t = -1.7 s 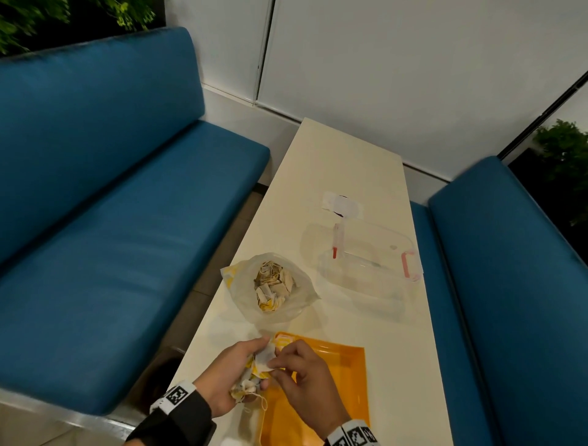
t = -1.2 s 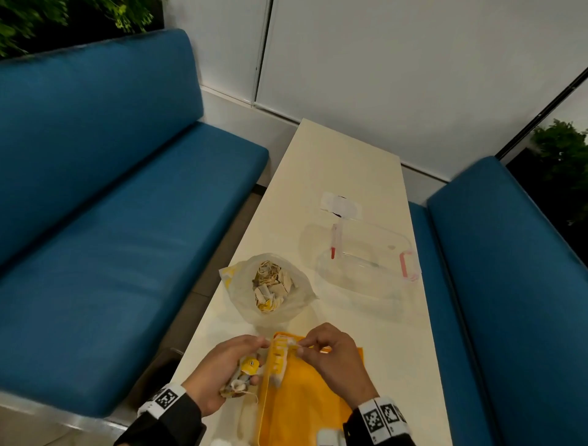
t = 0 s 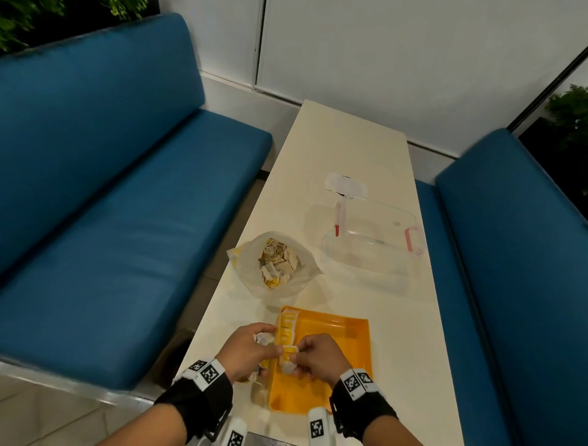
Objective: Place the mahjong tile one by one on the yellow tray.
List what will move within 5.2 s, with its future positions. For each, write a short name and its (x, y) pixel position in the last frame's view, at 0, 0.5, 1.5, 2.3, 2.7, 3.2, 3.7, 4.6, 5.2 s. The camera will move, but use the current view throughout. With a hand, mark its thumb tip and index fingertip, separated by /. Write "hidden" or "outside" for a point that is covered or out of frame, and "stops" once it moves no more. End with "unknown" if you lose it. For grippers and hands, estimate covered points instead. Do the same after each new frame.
bunch of yellow-and-white tile packets: (264, 344) (263, 346) (255, 347) (262, 349) (255, 345) (256, 339) (256, 353) (236, 340) hidden
yellow-and-white tile packet: hidden hidden (265, 339) (269, 339) (264, 333) (288, 329) (291, 334) (282, 367) (281, 364)
left hand: (285, 349)/(280, 329) (282, 351)/(279, 333) (265, 303)/(281, 324) (274, 307)/(285, 333) (267, 304)/(283, 324) (285, 330)/(286, 320) (282, 327)/(281, 329) (253, 351)/(239, 335) (250, 354)/(248, 334)
right hand: (291, 360)/(295, 357) (287, 351)/(296, 349) (271, 352)/(262, 333) (277, 342)/(266, 324) (280, 340)/(284, 337) (291, 328)/(299, 326) (294, 330)/(300, 329) (285, 361)/(291, 355) (283, 359)/(290, 353)

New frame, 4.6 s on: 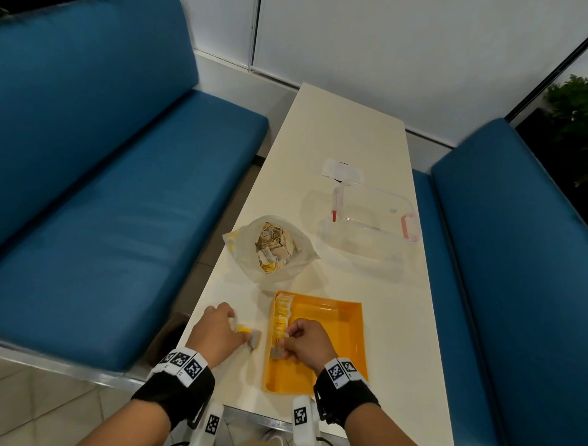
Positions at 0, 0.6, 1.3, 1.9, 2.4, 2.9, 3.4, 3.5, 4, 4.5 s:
bunch of yellow-and-white tile packets: (232, 323) hidden hidden (255, 302) (257, 312) (259, 322) (260, 331) (260, 331) (258, 328) (245, 326)
yellow-and-white tile packet: (250, 337) (247, 337) (247, 334) (271, 303) (282, 306) (287, 340) (279, 353) stops
left hand: (250, 334)/(235, 318) (247, 336)/(244, 317) (240, 332)/(242, 333) (277, 310)/(277, 296) (279, 308)/(281, 312) (273, 316)/(266, 310) (280, 336)/(272, 317) (279, 335)/(271, 316) (279, 327)/(270, 321) (250, 290)/(264, 305)
right hand: (281, 343)/(287, 338) (279, 341)/(286, 336) (287, 316)/(290, 310) (277, 305)/(278, 304) (284, 308)/(287, 304) (292, 337)/(296, 334) (278, 344)/(285, 342) (280, 345)/(286, 340) (282, 344)/(285, 335) (248, 341)/(249, 315)

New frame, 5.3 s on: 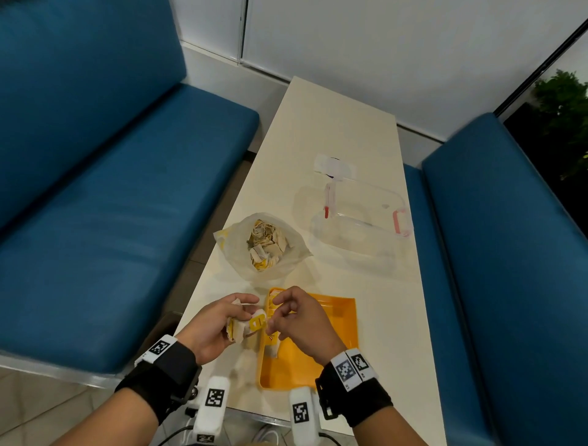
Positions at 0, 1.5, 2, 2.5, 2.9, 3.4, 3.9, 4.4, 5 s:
bunch of yellow-and-white tile packets: (235, 326) (249, 314) (247, 319) (250, 326) (250, 326) (251, 325) (243, 334) (242, 346) (250, 334)
yellow-and-white tile packet: (256, 323) (273, 308) (283, 343) (272, 355) (271, 352) (271, 354) stops
left hand: (248, 318)/(259, 303) (275, 317)/(271, 318) (270, 322)/(261, 320) (272, 329)/(262, 330) (270, 330)/(262, 330) (269, 331)/(261, 333) (248, 282)/(271, 307) (252, 286)/(264, 323) (266, 306)/(276, 316)
right hand: (273, 320)/(276, 304) (277, 310)/(278, 307) (287, 342)/(289, 340) (272, 350)/(277, 346) (274, 350)/(280, 344) (277, 353)/(268, 355) (265, 321)/(269, 316) (259, 348)/(237, 345) (272, 326)/(273, 324)

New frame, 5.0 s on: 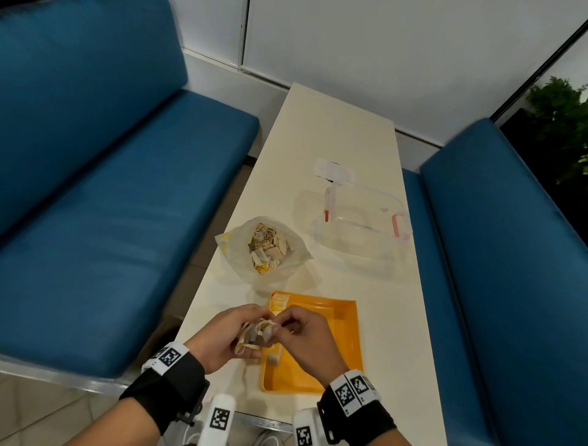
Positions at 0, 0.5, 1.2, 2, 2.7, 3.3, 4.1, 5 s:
bunch of yellow-and-white tile packets: (252, 336) (258, 318) (257, 318) hidden hidden (249, 342) (253, 318) hidden
yellow-and-white tile packet: (268, 330) (278, 325) (288, 321) (273, 365) (273, 361) (273, 363) stops
left hand: (268, 309)/(277, 318) (279, 333)/(277, 319) (279, 321)/(278, 319) (271, 345)/(261, 342) (272, 330)/(262, 338) (257, 303)/(267, 322) (278, 319)/(275, 319) (284, 329)/(282, 328)
right hand: (273, 328)/(274, 326) (282, 318)/(283, 319) (290, 313)/(294, 317) (271, 364)/(277, 358) (276, 359)/(283, 350) (256, 349)/(243, 345) (283, 314)/(285, 312) (287, 318)/(289, 322)

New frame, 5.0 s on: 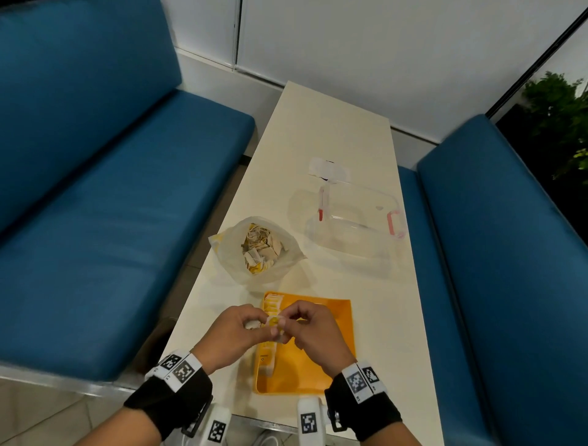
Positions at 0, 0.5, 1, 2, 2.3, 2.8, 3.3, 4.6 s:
yellow-and-white tile packet: (274, 324) (269, 371) (266, 373) hidden hidden (264, 377) hidden hidden
yellow-and-white tile packet: hidden hidden hidden (238, 350) (237, 343) (265, 320) (274, 362) (263, 374)
left hand: (277, 330)/(275, 329) (270, 349)/(254, 351) (267, 351)/(254, 353) (245, 308)/(253, 331) (245, 308)/(257, 336) (267, 323)/(266, 330) (269, 338)/(259, 321) (266, 353)/(260, 336)
right hand: (279, 319)/(282, 322) (272, 362)/(275, 361) (268, 353)/(270, 356) (251, 351)/(233, 342) (244, 351)/(239, 346) (268, 320)/(271, 317) (277, 356)/(282, 352) (265, 381)/(266, 377)

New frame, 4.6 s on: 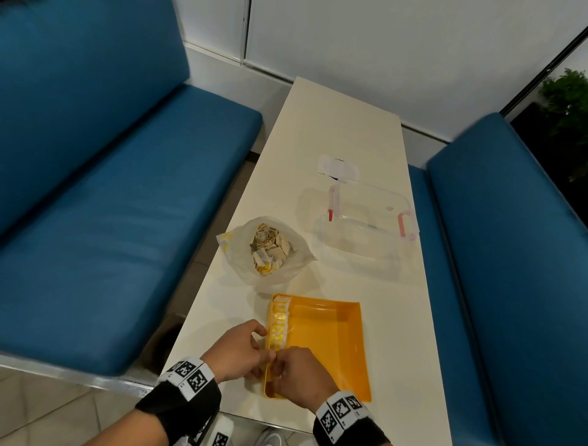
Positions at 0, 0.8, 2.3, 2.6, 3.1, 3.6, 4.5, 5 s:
yellow-and-white tile packet: (271, 377) (272, 390) stops
translucent plastic bag of tile packets: (266, 251) (269, 229) (280, 242) (279, 243) (283, 241) (288, 247) (277, 247) (277, 247)
bunch of yellow-and-white tile packets: hidden hidden hidden hidden hidden (293, 231) (255, 269) (249, 278)
yellow-and-white tile packet: hidden hidden hidden hidden hidden hidden (272, 286) (289, 302)
left hand: (274, 356)/(268, 338) (273, 251)/(292, 240) (277, 260)/(284, 251) (287, 253)/(287, 255) (291, 248)/(294, 249) (291, 234)/(307, 225) (270, 264)/(272, 254) (257, 265)/(257, 256)
right hand: (273, 384)/(274, 380) (306, 232)/(304, 234) (308, 239)/(305, 242) (309, 241)/(305, 244) (320, 242)/(315, 242) (326, 233)/(321, 238) (270, 288)/(280, 281) (289, 301)/(290, 300)

